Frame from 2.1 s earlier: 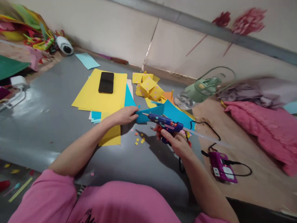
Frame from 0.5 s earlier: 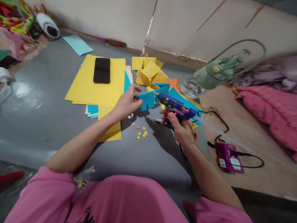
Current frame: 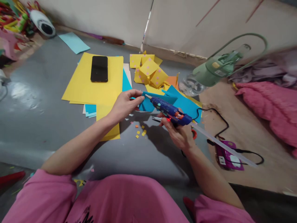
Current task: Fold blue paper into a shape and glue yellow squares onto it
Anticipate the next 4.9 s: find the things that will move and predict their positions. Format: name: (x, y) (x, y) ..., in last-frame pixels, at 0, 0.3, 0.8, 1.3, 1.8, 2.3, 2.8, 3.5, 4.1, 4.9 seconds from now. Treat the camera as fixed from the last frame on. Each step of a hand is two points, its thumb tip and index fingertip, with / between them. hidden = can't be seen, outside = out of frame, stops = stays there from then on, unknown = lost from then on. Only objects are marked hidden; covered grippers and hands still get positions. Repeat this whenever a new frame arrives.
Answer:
blue hot glue gun: (170, 111) (167, 110) (166, 109) (166, 109) (166, 109) (165, 109) (167, 109) (183, 130) (185, 120) (186, 123)
folded blue paper strip: (155, 102) (156, 102) (156, 102) (156, 102) (156, 102) (156, 102) (156, 101) (149, 91) (148, 89) (150, 90)
left hand: (144, 97)/(144, 97) (144, 96)/(146, 99) (143, 97)/(146, 99) (144, 97)/(147, 99) (144, 97)/(147, 99) (144, 97)/(148, 99) (144, 97)/(147, 99) (134, 89)/(135, 89) (133, 87)/(133, 87) (134, 86)/(135, 86)
right hand: (161, 116)/(160, 116) (158, 116)/(161, 116) (158, 115)/(162, 117) (157, 115)/(164, 117) (157, 115)/(163, 115) (158, 115)/(164, 116) (159, 115)/(163, 113) (186, 138)/(181, 128) (191, 128)/(186, 119) (143, 126)/(142, 126)

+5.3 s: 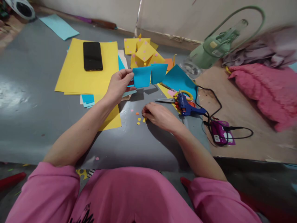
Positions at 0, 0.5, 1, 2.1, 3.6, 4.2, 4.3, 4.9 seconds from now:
blue hot glue gun: (186, 106) (186, 106) (186, 106) (186, 106) (186, 106) (186, 106) (186, 106) (185, 95)
folded blue paper strip: (150, 75) (151, 76) (151, 77) (157, 85) (160, 87) (158, 83) stops
small yellow paper square: hidden hidden (147, 118) (152, 94) (146, 81) (141, 78) stops
left hand: (133, 72)/(135, 74) (134, 73)/(135, 74) (134, 74)/(135, 75) (144, 81)/(145, 83) (145, 82)/(145, 83) (139, 79)/(140, 80) stops
right hand: (146, 114)/(145, 117) (145, 119)/(142, 115) (147, 115)/(147, 116) (151, 94)/(151, 95) (163, 79)/(168, 76) (150, 114)/(150, 116) (146, 118)/(146, 120) unknown

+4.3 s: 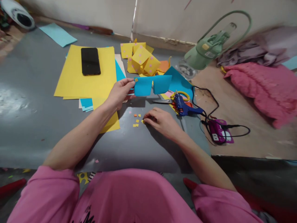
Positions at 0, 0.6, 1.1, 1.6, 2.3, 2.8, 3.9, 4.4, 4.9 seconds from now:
blue hot glue gun: (182, 105) (180, 94) (177, 82) (159, 76) (154, 78) (167, 101) (161, 103) stops
folded blue paper strip: (152, 85) (153, 87) (156, 94) (151, 97) (151, 99) (154, 86) stops
small yellow paper square: (136, 80) (137, 82) (144, 87) (147, 89) (148, 90) (139, 81) stops
left hand: (136, 82)/(136, 82) (136, 83)/(138, 83) (143, 87)/(145, 89) (144, 91)/(148, 92) (144, 92)/(149, 93) (138, 82)/(139, 83) stops

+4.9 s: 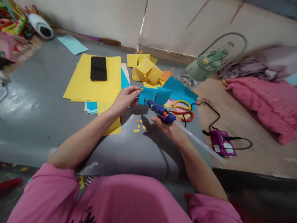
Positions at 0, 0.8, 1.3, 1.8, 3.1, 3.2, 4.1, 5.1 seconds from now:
blue hot glue gun: (161, 111) (161, 111) (169, 117) hidden hidden hidden (183, 125) (183, 125)
folded blue paper strip: (155, 96) (155, 96) (153, 91) (152, 89) (152, 90) (152, 90) (151, 91) (154, 91)
small yellow paper square: (142, 89) (142, 90) (138, 86) stops
small yellow paper square: (141, 121) (141, 121) (141, 121) (141, 121) (145, 105) (147, 98) (143, 94) (143, 93)
left hand: (141, 90)/(142, 91) (141, 91)/(143, 91) (137, 87)/(139, 88) stops
right hand: (149, 116)/(157, 120) (149, 116)/(158, 121) (163, 123)/(172, 120) unknown

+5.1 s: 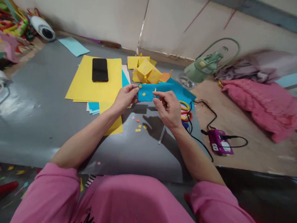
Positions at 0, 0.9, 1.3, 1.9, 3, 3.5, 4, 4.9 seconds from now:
blue hot glue gun: (184, 125) (172, 113) (204, 106) (162, 111) (162, 112) (162, 112) (162, 114) (161, 117)
left hand: (139, 88)/(140, 89) (139, 93)/(139, 89) (140, 92)/(140, 89) (140, 92)/(141, 89) stops
right hand: (155, 98)/(152, 92) (174, 119)/(173, 112) (187, 112)/(180, 112) (156, 116)/(156, 121) stops

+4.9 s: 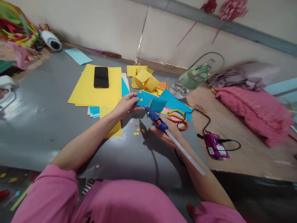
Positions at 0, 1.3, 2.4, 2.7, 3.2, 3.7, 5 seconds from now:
blue hot glue gun: (157, 120) (179, 118) (175, 123) stops
folded blue paper strip: (152, 102) (149, 97) stops
small yellow paper square: (135, 134) (135, 134) (135, 134) (135, 134) (136, 135) (141, 126) (144, 104)
left hand: (140, 99)/(141, 96) (137, 95)/(139, 93) (137, 94)/(138, 91) (137, 94)/(139, 91) (137, 94)/(139, 90) (138, 95)/(139, 92) (140, 96)/(142, 95)
right hand: (149, 125)/(153, 124) (171, 124)/(179, 124) (137, 133)/(137, 134) (137, 132)/(137, 133) (136, 133)/(136, 133) (142, 124)/(144, 126) (145, 102)/(145, 103)

